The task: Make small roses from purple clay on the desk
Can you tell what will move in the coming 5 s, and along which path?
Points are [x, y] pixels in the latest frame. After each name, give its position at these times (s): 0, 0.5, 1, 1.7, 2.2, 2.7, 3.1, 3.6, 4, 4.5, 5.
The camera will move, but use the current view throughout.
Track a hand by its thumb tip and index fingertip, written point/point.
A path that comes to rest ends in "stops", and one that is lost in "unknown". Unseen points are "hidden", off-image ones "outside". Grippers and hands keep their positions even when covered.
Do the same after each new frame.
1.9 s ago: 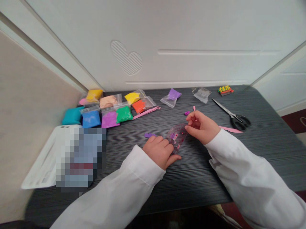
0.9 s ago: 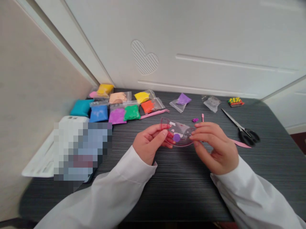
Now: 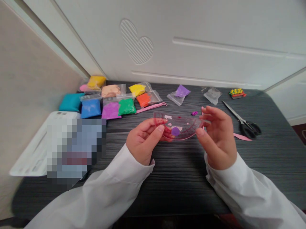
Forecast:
clear pink plastic protractor: [177, 127] [173, 134] [173, 135] [172, 135] [174, 135] [175, 135] [178, 131] [179, 132] [180, 132] [175, 131] [175, 131]
small purple clay disc: [175, 132] [172, 138] [171, 139] [172, 139] [173, 138] [175, 139] [179, 136] stops
left hand: [168, 127]/[167, 123] [176, 138]/[166, 122] [176, 138]/[165, 121] [177, 139]/[166, 120] [177, 140]/[167, 119] [175, 143]/[167, 115] [176, 138]/[176, 133] [175, 140]/[177, 132] [172, 132]/[175, 127] [172, 134]/[175, 128] [173, 134]/[176, 128]

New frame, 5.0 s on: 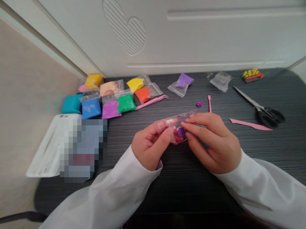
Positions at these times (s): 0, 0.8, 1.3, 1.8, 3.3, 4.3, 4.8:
left hand: [175, 129]/[179, 122] [178, 134]/[184, 125] [179, 136]/[183, 126] [179, 136]/[182, 125] [179, 137]/[183, 125] [177, 131]/[180, 123] [177, 130]/[180, 123]
right hand: [190, 137]/[183, 126] [187, 135]/[185, 133] [187, 136]/[186, 134] [188, 135]/[184, 132] stops

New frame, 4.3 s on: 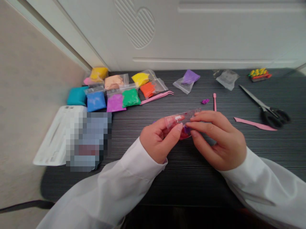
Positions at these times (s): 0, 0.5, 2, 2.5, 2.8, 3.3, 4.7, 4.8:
clear pink plastic protractor: [183, 122] [182, 122] [182, 122] [183, 123] [181, 120] [160, 103] [164, 104] [164, 104]
small purple clay disc: [186, 129] [185, 129] [186, 128] [186, 129] [189, 129] [190, 127] [192, 116] [192, 115]
left hand: [183, 126]/[186, 119] [183, 125]/[185, 119] [183, 125]/[184, 118] [184, 128]/[186, 119] [180, 122]/[181, 115] [156, 102]/[148, 92] [158, 123]/[156, 118] [157, 123]/[155, 118]
right hand: [195, 134]/[189, 127] [193, 132]/[189, 127] [194, 131]/[190, 125] [193, 132]/[190, 130] [195, 130]/[192, 129] [193, 125]/[193, 126] [195, 111]/[189, 110] [195, 112]/[189, 110]

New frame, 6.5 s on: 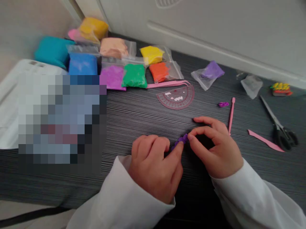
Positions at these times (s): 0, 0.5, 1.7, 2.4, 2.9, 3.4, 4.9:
left hand: [176, 155]/[182, 143] [179, 155]/[184, 142] [178, 153]/[184, 142] [176, 151]/[185, 140] [172, 151]/[182, 142] [177, 160]/[183, 144] [181, 161]/[183, 143]
right hand: [191, 137]/[189, 137] [189, 137]/[188, 137] [190, 137]/[189, 137] [201, 142]/[195, 135] [198, 148]/[187, 139] [196, 148]/[188, 135] [195, 152]/[187, 140]

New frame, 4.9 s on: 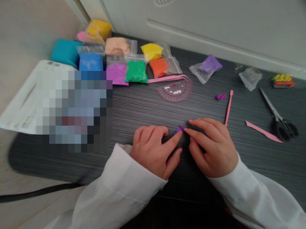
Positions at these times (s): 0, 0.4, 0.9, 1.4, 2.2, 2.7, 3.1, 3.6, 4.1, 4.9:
strip of overlapping purple clay petals: [179, 130] [179, 131] [179, 131] [178, 131] [178, 131] [177, 133] [175, 134] [176, 134] [174, 136] [174, 137]
left hand: [178, 148]/[181, 133] [173, 150]/[178, 136] [174, 149]/[178, 136] [175, 149]/[179, 136] [175, 150]/[179, 136] [173, 148]/[177, 138] [172, 149]/[176, 138] [172, 149]/[176, 138] [171, 153]/[175, 142] [172, 151]/[176, 141]
right hand: [192, 140]/[185, 130] [192, 140]/[184, 130] [192, 141]/[185, 131] [189, 142]/[183, 130] [190, 142]/[183, 131] [188, 144]/[181, 134] [187, 146]/[180, 137] [187, 145]/[179, 134] [186, 148]/[177, 136] [185, 148]/[177, 138]

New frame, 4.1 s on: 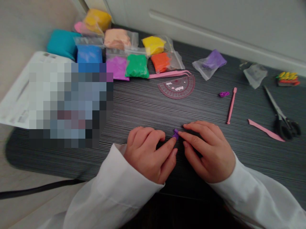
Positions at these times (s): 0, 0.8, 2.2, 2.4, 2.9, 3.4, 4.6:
left hand: [172, 150]/[177, 139] [173, 148]/[177, 139] [171, 150]/[174, 140] [171, 150]/[175, 140] [164, 150]/[169, 142] [160, 149]/[167, 142] [133, 199]/[146, 188]
right hand: [187, 145]/[179, 134] [187, 146]/[178, 135] [184, 137]/[180, 133] [181, 136]/[179, 133] [180, 137]/[178, 134] [177, 140]/[176, 136] unknown

